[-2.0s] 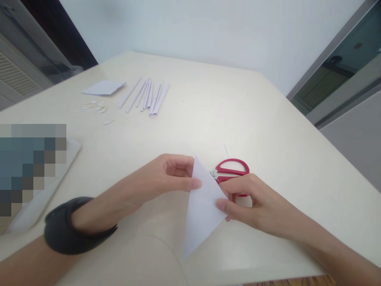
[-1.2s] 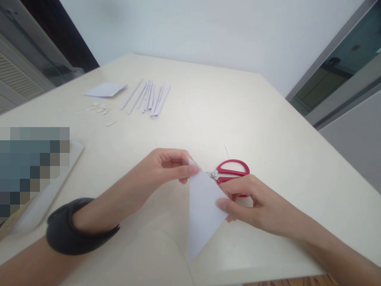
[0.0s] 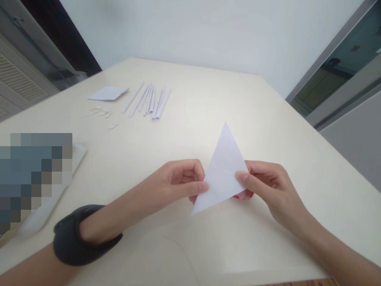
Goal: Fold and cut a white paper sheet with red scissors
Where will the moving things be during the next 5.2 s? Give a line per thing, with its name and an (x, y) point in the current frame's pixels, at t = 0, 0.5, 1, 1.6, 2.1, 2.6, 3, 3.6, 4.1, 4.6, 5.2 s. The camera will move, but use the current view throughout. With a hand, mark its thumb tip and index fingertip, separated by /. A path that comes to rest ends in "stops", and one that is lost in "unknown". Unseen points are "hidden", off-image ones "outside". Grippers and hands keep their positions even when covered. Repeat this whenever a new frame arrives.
square white paper sheet: (223, 175) (236, 163) (213, 183) (212, 198) (213, 200) (216, 196) (209, 213) (207, 216) (196, 198) (201, 196) (214, 210)
left hand: (212, 186)/(199, 192) (210, 198)/(203, 195) (212, 191)/(211, 186) (212, 184)/(205, 188) (210, 188)/(205, 194) (206, 187)/(204, 193) (206, 197)/(208, 205) (207, 201)/(209, 208) (199, 185)/(195, 192) (200, 181)/(198, 189) (208, 195)/(206, 203)
right hand: (235, 173)/(239, 195) (249, 163)/(256, 188) (225, 186)/(239, 208) (219, 193)/(217, 197) (221, 191)/(223, 189) (227, 183)/(228, 181) (224, 197)/(222, 200) (221, 202)/(221, 204) (230, 188)/(231, 191) (230, 172)/(230, 176) (221, 195)/(223, 200)

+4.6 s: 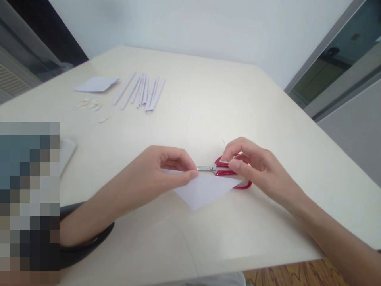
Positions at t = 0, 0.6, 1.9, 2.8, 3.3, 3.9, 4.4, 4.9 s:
square white paper sheet: (198, 188) (211, 201) (221, 189) (211, 165) (214, 182) (213, 175) (209, 167) (209, 162)
left hand: (197, 173)/(195, 180) (205, 186)/(203, 194) (208, 199)/(221, 176) (200, 165)/(202, 174) (202, 181)/(206, 183) (196, 179)/(211, 166) (193, 162)/(202, 152) (195, 170)/(205, 157)
right hand: (227, 162)/(227, 166) (218, 186)/(220, 191) (226, 174)/(231, 180) (234, 160)/(229, 158) (231, 173)/(226, 166) (229, 158)/(230, 172) (231, 160)/(219, 152) (233, 157)/(222, 151)

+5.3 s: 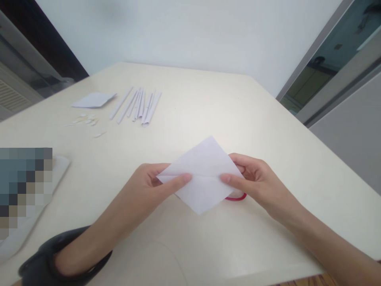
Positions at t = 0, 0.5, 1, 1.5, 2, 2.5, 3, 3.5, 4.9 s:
square white paper sheet: (204, 175) (204, 174) (205, 178) (214, 192) (213, 191) (218, 195) (219, 193) (207, 170) (219, 203)
left hand: (189, 182)/(195, 173) (183, 179)/(189, 164) (195, 188)/(196, 192) (207, 200)/(214, 185) (202, 195)/(197, 211) (203, 190)/(201, 207) (201, 194)/(202, 202) (186, 171)/(188, 178) (205, 204)/(211, 207)
right hand: (221, 175)/(211, 167) (223, 172)/(214, 174) (222, 172)/(219, 177) (221, 177)/(217, 178) (226, 171)/(221, 176) (230, 168)/(221, 180) (223, 167)/(219, 183) (232, 176)/(226, 178) (223, 173)/(218, 182)

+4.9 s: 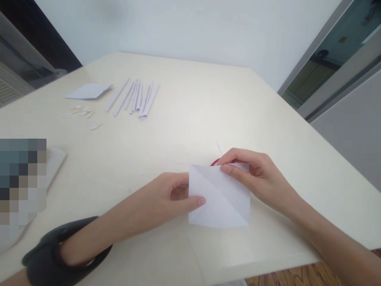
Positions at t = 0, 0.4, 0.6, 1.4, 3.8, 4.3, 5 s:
square white paper sheet: (219, 195) (207, 163) (198, 146) (146, 108) (165, 132) stops
red-handled scissors: (215, 163) (215, 163) (223, 176) (232, 162) hidden (211, 194) (209, 193)
left hand: (205, 197)/(211, 200) (196, 177)/(186, 194) (192, 169)/(185, 180) (166, 149)/(170, 169) (187, 168)/(192, 183) (188, 167)/(193, 181) (189, 170)/(193, 184)
right hand: (223, 166)/(218, 175) (232, 167)/(227, 167) (225, 179)/(224, 174) (250, 151)/(233, 191) unknown

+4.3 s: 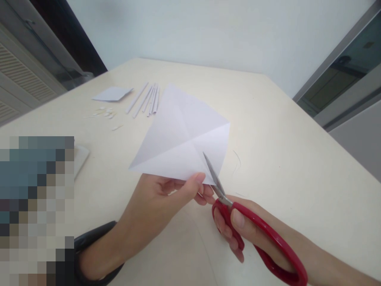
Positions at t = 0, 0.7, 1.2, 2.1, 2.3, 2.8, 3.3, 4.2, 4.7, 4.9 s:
square white paper sheet: (186, 138) (187, 139) (186, 139) (196, 146) (196, 147) (193, 146) (192, 147) (192, 150) (195, 154) (195, 154)
left hand: (205, 176)/(211, 191) (205, 178)/(210, 194) (206, 178)/(210, 196) (212, 184)/(216, 204) (212, 185)/(217, 204) (212, 184)/(217, 202) (210, 186)/(212, 208) (200, 181)/(205, 198) (202, 183)/(204, 207) (202, 182)/(203, 206)
right hand: (230, 210)/(231, 240) (227, 208)/(224, 237) (227, 207)/(230, 240) (237, 209)/(218, 229) (235, 206)/(222, 232) (228, 206)/(229, 237) (225, 208)/(223, 234) (222, 216)/(231, 238) (223, 211)/(224, 235) (222, 210)/(224, 235)

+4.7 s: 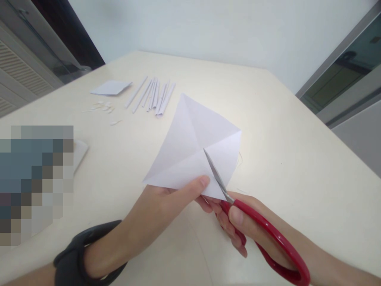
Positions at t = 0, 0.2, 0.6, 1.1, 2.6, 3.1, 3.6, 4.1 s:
square white paper sheet: (196, 149) (197, 149) (197, 149) (197, 150) (203, 154) (209, 161) stops
left hand: (204, 179)/(206, 203) (203, 178)/(205, 201) (204, 177)/(205, 202) (195, 163)/(198, 183) (195, 159)/(196, 165) (200, 166)/(195, 186) (200, 169)/(196, 192) (203, 168)/(199, 193)
right hand: (225, 206)/(226, 230) (224, 205)/(225, 230) (224, 205)/(225, 232) (227, 203)/(241, 238) (227, 203)/(239, 237) (231, 198)/(243, 238) (230, 198)/(230, 233) (230, 199)/(235, 237)

